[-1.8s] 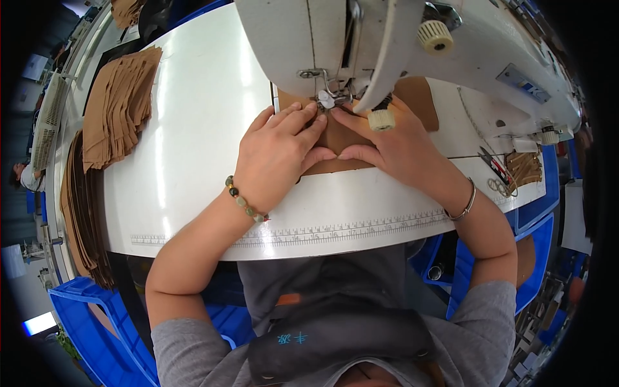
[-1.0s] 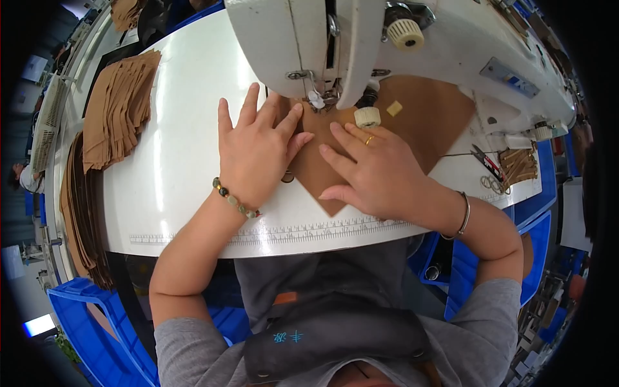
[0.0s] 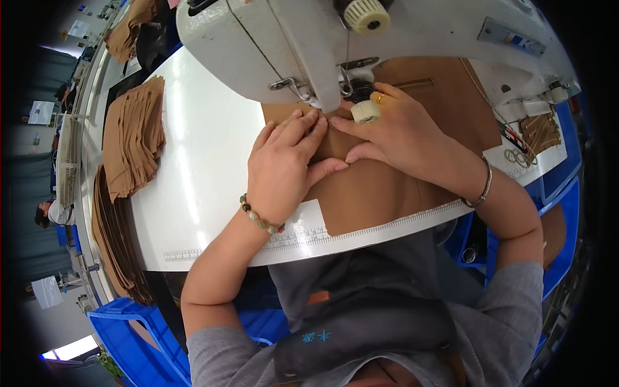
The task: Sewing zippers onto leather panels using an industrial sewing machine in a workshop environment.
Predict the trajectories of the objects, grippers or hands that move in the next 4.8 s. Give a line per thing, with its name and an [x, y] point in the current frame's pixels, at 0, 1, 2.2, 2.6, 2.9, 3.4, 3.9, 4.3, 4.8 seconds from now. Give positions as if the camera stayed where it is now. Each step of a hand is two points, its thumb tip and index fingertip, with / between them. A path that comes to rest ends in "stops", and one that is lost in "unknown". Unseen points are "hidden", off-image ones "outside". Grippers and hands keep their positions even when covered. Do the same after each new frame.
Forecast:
large brown panel with zipper pocket: [387, 150] [379, 145] [399, 138] [408, 135] [410, 130] [397, 137] [385, 217] [380, 214] [377, 212]
red and black thread snips: [513, 138] [513, 138] [513, 138] [513, 138] [513, 138] [485, 142] [446, 148] [352, 136] [470, 129]
left hand: [342, 168]/[321, 121] [341, 161]/[319, 118] [333, 147]/[324, 118] [323, 152]/[324, 115] [328, 165]/[324, 126] [344, 176]/[327, 129] [358, 268]/[346, 225] [361, 261]/[350, 225] [352, 269]/[340, 241]
right hand: [351, 159]/[342, 124] [374, 79]/[369, 72] [252, 203]/[299, 64] [262, 213]/[258, 160] [316, 210]/[309, 182] [515, 149]/[511, 134] [456, 163]/[447, 143] [376, 148]/[367, 138] [477, 142]/[469, 123]

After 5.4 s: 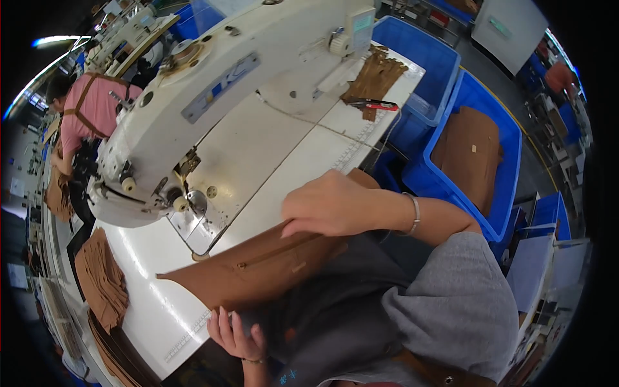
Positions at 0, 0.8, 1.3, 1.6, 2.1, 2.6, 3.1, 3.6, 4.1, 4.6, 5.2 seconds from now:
large brown panel with zipper pocket: [271, 261] [479, 155] [483, 144] [483, 144] [483, 144] [483, 144] hidden hidden hidden hidden hidden
brown zipper with gold teeth: hidden hidden hidden hidden hidden [343, 81] [206, 211] [247, 253] [251, 256] [255, 250] [256, 247]
left hand: [257, 323]/[235, 311] [286, 315]/[285, 310] [286, 314]/[285, 310] [295, 324]/[294, 320] [286, 384]/[286, 379] [250, 367]/[253, 359] [193, 229]/[187, 220] [200, 225]/[188, 219] [183, 223]/[179, 215] [142, 235]/[136, 227] [91, 293]/[90, 291]
right hand: [298, 228]/[305, 208] [471, 154]/[480, 146] [427, 112]/[429, 106] [390, 86]/[389, 81] [386, 63]/[375, 55] [343, 95]/[350, 88] [215, 185]/[210, 184] [238, 239]/[224, 241] [239, 250]/[230, 244] [241, 251]/[235, 243] [242, 251]/[236, 243]

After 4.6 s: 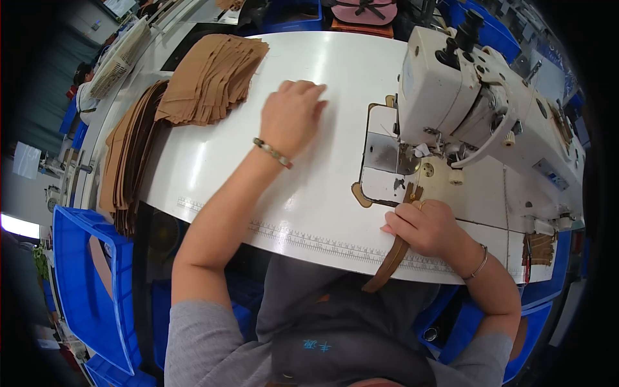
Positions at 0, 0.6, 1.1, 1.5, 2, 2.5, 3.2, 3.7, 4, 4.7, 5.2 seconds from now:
brown zipper with gold teeth: [399, 247] [403, 246] [401, 255] [403, 257] [418, 243] [426, 240] [425, 234] [426, 239] [420, 260] [401, 313] [403, 235]
small brown rectangular panel: hidden [196, 59] [337, 225] [365, 234] [395, 227] [403, 232] [404, 233] [404, 223] [403, 216] [409, 219] [414, 233]
left hand: [317, 102]/[320, 89] [186, 73]/[186, 70] [299, 214]/[310, 212] [325, 237]/[328, 231] [365, 191]/[373, 178] [364, 201]/[395, 173] [378, 211]/[399, 173] [373, 220]/[393, 193] [353, 280]/[373, 268] [384, 219]/[398, 177] [383, 223]/[387, 186]
right hand: [387, 230]/[395, 222] [386, 231]/[396, 223] [391, 227]/[389, 212] [412, 227]/[404, 207] [408, 204]/[403, 186] [412, 199]/[409, 183] [417, 193]/[407, 174] [414, 195]/[401, 175] [397, 257]/[392, 242] [383, 305]/[390, 277] [402, 207]/[406, 201]

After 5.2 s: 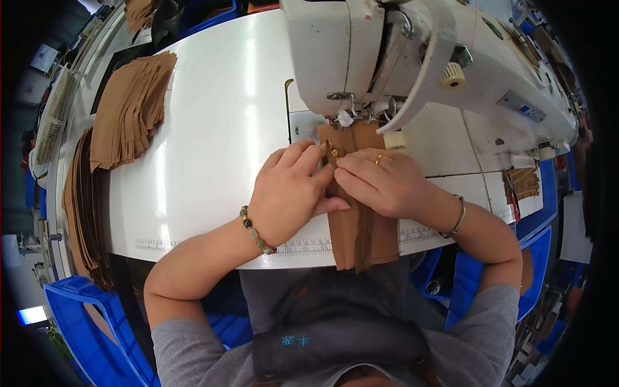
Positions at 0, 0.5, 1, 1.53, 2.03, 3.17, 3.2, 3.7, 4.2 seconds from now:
brown zipper with gold teeth: [360, 213] [350, 205] [349, 205] [348, 208] [346, 202] [355, 196] [355, 197] [354, 192] [348, 193]
small brown rectangular panel: [372, 208] [371, 206] [371, 206] [371, 209] [370, 208] [374, 202] [375, 203] [376, 203] [373, 193]
left hand: [336, 205]/[329, 164] [328, 201]/[331, 153] [325, 203]/[331, 153] [324, 212]/[329, 158] [324, 202]/[326, 149] [340, 195]/[336, 140] [340, 195]/[336, 140] [331, 197]/[352, 167] [329, 222]/[350, 192]
right hand: [349, 185]/[350, 177] [351, 173]/[346, 161] [353, 177]/[344, 155] [355, 193]/[345, 158] [351, 192]/[341, 150] [361, 183]/[353, 147] [361, 183]/[353, 147] [366, 187]/[368, 168] [357, 265]/[360, 257]

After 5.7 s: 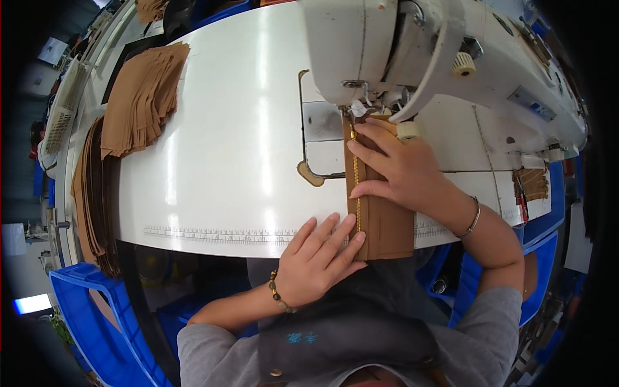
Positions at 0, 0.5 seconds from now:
left hand: [354, 263]/[360, 232] [108, 203]/[102, 196]

